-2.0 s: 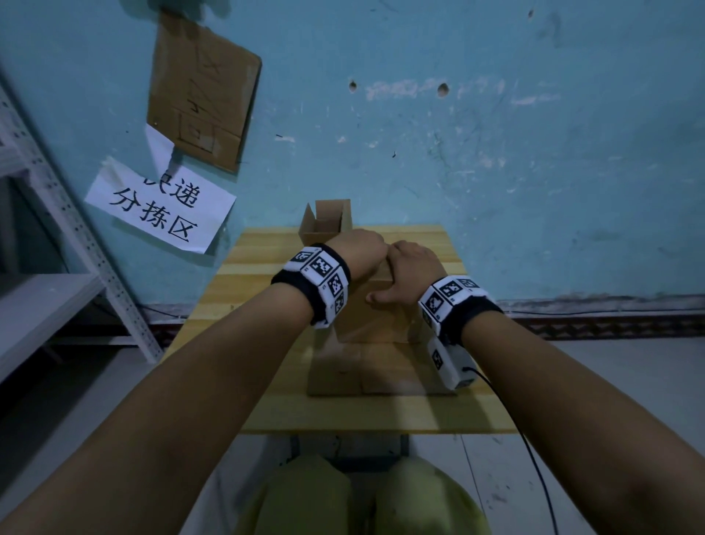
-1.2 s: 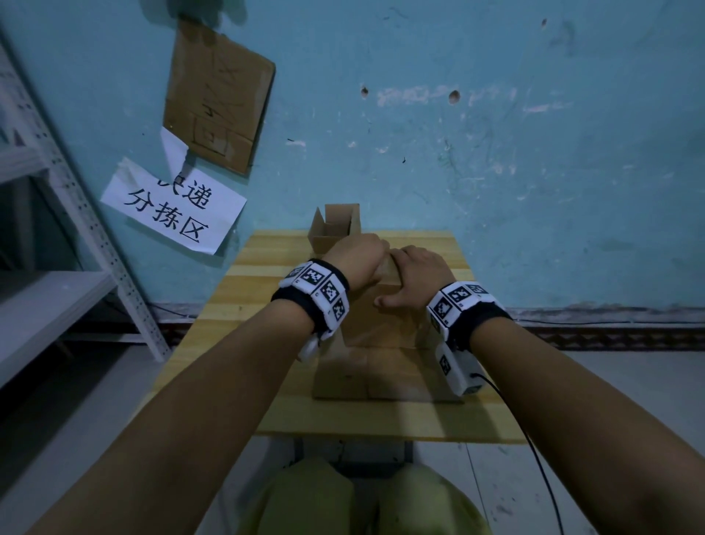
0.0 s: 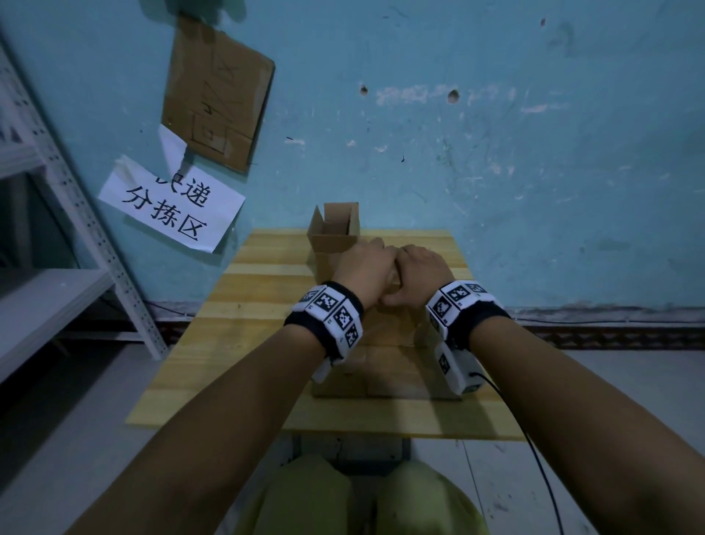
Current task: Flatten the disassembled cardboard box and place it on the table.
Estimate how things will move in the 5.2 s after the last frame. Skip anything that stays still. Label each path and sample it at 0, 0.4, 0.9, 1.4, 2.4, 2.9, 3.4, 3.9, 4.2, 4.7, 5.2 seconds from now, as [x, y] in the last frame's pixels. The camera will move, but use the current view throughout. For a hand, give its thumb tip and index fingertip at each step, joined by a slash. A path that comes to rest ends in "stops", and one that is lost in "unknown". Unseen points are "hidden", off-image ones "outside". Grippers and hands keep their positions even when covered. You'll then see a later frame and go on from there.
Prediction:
left hand: [387, 263]/[388, 253] [387, 260]/[390, 248] [366, 247]/[366, 253] [381, 253]/[374, 257] [388, 258]/[387, 258] [384, 252]/[383, 257] [377, 249]/[371, 256] [374, 251]/[363, 255] [372, 251]/[368, 260] [390, 257]/[386, 258] [389, 269]/[378, 265]

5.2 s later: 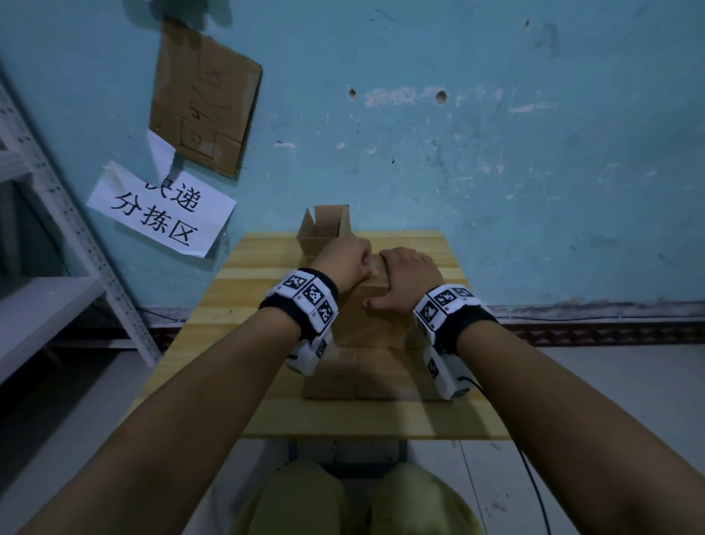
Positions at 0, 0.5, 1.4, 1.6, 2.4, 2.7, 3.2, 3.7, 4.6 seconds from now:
left hand: [378, 271]/[367, 267] [369, 258]/[371, 260] [372, 258]/[363, 281] [370, 260]/[368, 262] [365, 252]/[366, 251] [361, 256]/[355, 267] [366, 257]/[367, 259] [366, 259]/[373, 253] [363, 255]/[359, 261]

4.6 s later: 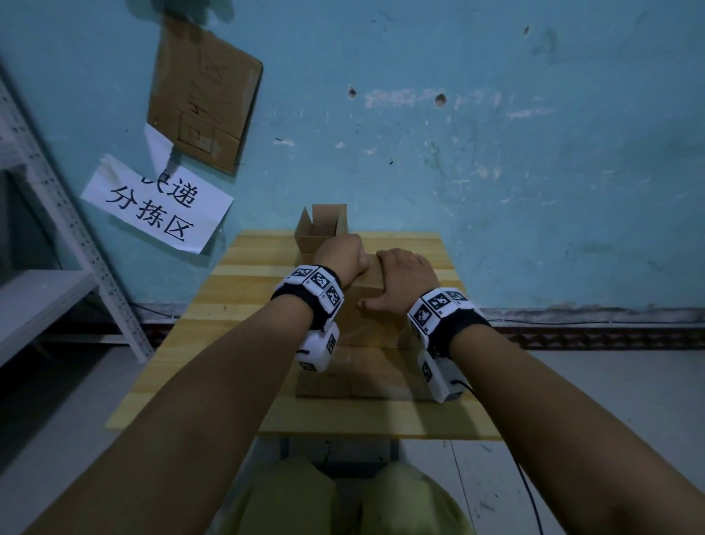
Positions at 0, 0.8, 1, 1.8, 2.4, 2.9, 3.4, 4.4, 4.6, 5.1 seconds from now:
left hand: [360, 254]/[355, 261] [356, 249]/[360, 259] [352, 244]/[359, 257] [358, 252]/[362, 261] [352, 251]/[355, 247] [364, 255]/[356, 258] [355, 261]/[370, 253] [351, 257]/[371, 251] [358, 257]/[362, 257] [350, 251]/[351, 257]

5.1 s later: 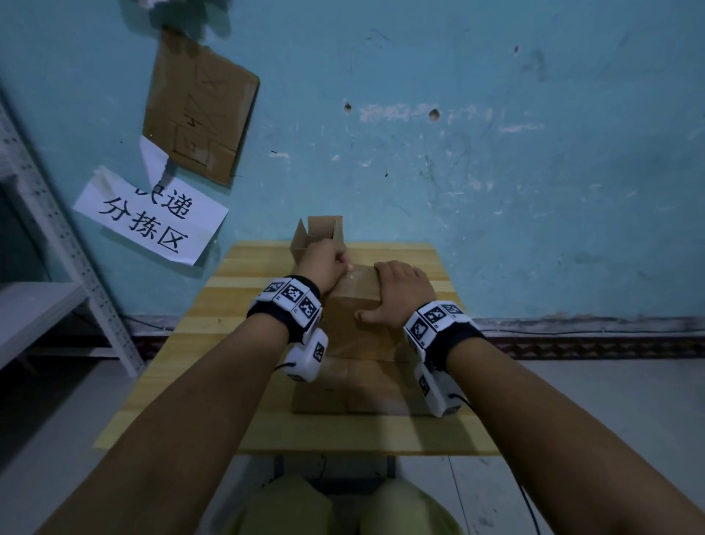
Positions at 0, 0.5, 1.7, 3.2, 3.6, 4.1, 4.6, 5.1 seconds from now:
left hand: [347, 264]/[348, 270] [342, 264]/[349, 268] [351, 269]/[337, 273] [340, 274]/[342, 277] [345, 276]/[339, 274] [331, 266]/[331, 271] [339, 261]/[337, 280] [329, 263]/[328, 262]
right hand: [355, 313]/[375, 265] [354, 312]/[375, 265] [332, 304]/[373, 271] stops

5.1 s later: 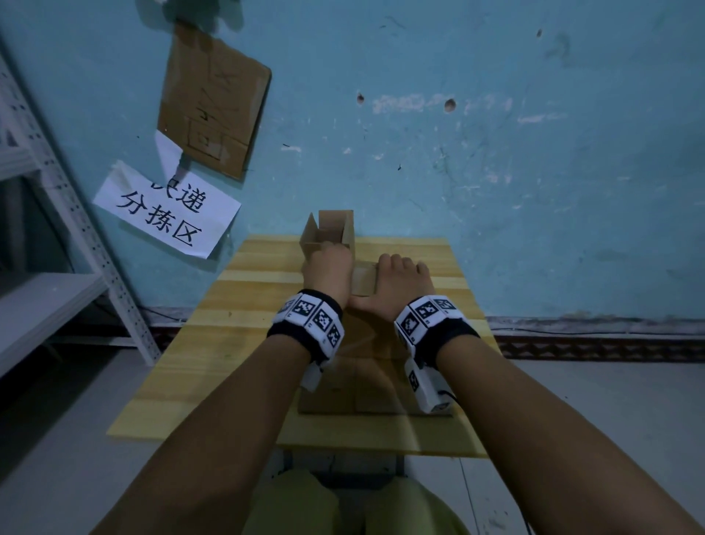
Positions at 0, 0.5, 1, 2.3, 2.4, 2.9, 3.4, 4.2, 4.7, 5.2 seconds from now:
taped brown cardboard box: [371, 311] [372, 310] [371, 310] [371, 310] [371, 310] [369, 308] [369, 309] [368, 305] [332, 301] [330, 308]
left hand: [337, 258]/[336, 257] [345, 259]/[338, 264] [341, 265]/[339, 280] [337, 266]/[338, 280] [333, 262]/[335, 280] [323, 280]/[330, 286] [327, 277]/[334, 277] [329, 272]/[332, 270] [368, 251]/[371, 245] [370, 271]/[366, 279]
right hand: [341, 299]/[382, 265] [340, 300]/[384, 266] [338, 300]/[382, 266] [338, 298]/[383, 265] [338, 299]/[382, 265] [338, 298]/[382, 265] [339, 299]/[382, 265] [340, 304]/[367, 251] [344, 304]/[366, 240] [352, 317]/[370, 265]

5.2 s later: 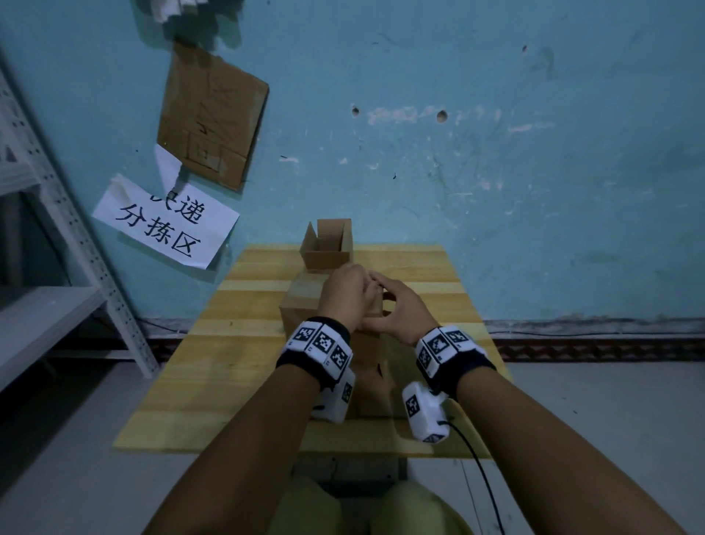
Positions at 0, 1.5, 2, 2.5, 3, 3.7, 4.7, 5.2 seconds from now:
taped brown cardboard box: [333, 314] [347, 317] [348, 318] [348, 329] stops
left hand: [371, 278]/[367, 285] [370, 284]/[363, 279] [373, 294]/[371, 293] [367, 309]/[368, 314] [377, 312]/[369, 308] [374, 315]/[371, 322] [369, 307]/[364, 312] [367, 308]/[354, 295]
right hand: [354, 323]/[370, 272] [355, 331]/[364, 280] [359, 332]/[368, 284] [361, 343]/[372, 298] stops

